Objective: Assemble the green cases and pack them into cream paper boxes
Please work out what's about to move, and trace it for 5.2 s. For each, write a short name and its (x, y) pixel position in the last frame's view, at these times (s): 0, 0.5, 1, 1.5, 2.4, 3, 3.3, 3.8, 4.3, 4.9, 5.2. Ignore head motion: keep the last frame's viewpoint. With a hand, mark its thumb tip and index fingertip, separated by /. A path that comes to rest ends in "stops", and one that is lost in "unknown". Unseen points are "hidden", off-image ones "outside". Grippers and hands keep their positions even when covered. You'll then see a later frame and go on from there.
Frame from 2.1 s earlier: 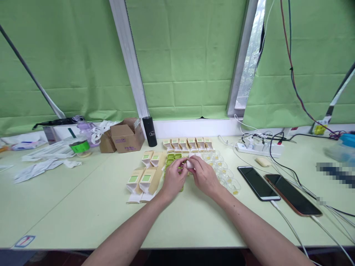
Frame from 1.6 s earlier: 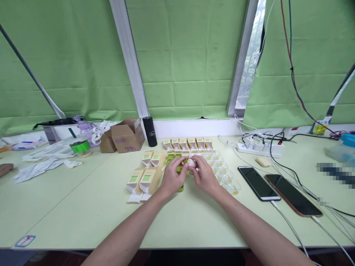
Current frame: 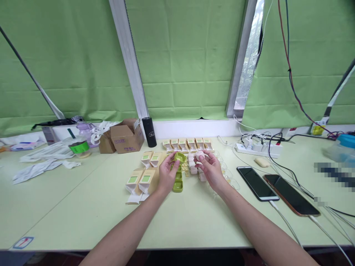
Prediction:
pale pink rounded cube: (200, 156) (199, 158) (194, 176) (194, 176) (194, 177) hidden hidden hidden hidden hidden hidden
green square case: (180, 157) (179, 157) (180, 157) (180, 157) (180, 158) (181, 158) (182, 158) (187, 161) (190, 162) (190, 164) (189, 165)
left hand: (180, 159)/(177, 152) (179, 159)/(176, 151) (180, 160)/(176, 151) (180, 160)/(177, 152) (180, 160)/(178, 152) (181, 161)/(178, 154) (181, 159)/(178, 161) (185, 162)/(185, 173) (186, 164)/(184, 158) (186, 164)/(186, 164) (185, 164)/(185, 165)
right hand: (200, 156)/(201, 152) (195, 162)/(197, 152) (198, 178)/(192, 176) (200, 178)/(193, 171) (200, 179)/(196, 176) (191, 167)/(185, 160) (188, 168)/(185, 154) (188, 168)/(188, 154) (190, 168)/(191, 157) (190, 169)/(189, 158) (189, 170)/(188, 159)

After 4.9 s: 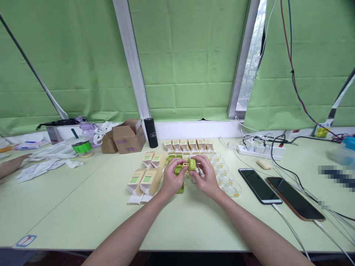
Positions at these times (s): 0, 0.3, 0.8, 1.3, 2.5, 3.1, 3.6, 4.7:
green square case: (192, 165) (191, 166) (191, 164) (191, 162) (189, 168) (189, 168) (188, 167) (178, 156)
left hand: (188, 165)/(187, 165) (186, 165)/(186, 166) (187, 166)/(187, 164) (190, 168)/(187, 157) (191, 173)/(193, 162) (190, 172)/(193, 162) (189, 171)/(192, 161) (179, 160)/(175, 151)
right hand: (191, 170)/(191, 159) (190, 171)/(189, 160) (190, 170)/(189, 159) (192, 168)/(190, 154) (196, 167)/(191, 168) (196, 167)/(192, 169) (196, 167)/(191, 170) (191, 174)/(189, 177)

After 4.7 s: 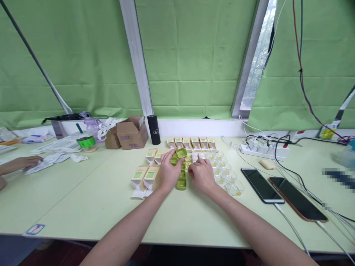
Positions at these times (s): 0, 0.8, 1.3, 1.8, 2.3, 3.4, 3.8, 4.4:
green square case: (181, 153) (181, 153) (183, 155) (183, 154) (172, 174) (171, 184) stops
left hand: (182, 158)/(178, 148) (181, 155)/(179, 151) (181, 152)/(181, 158) (181, 154)/(179, 157) (169, 173)/(170, 176) (167, 187)/(167, 194) (166, 188)/(167, 189) (209, 242)/(207, 243)
right hand: (193, 171)/(191, 174) (197, 164)/(194, 167) (186, 191)/(187, 196) (188, 189)/(187, 193) (189, 189)/(190, 194) (191, 195)/(188, 197) (190, 195)/(187, 197) (241, 172)/(241, 168)

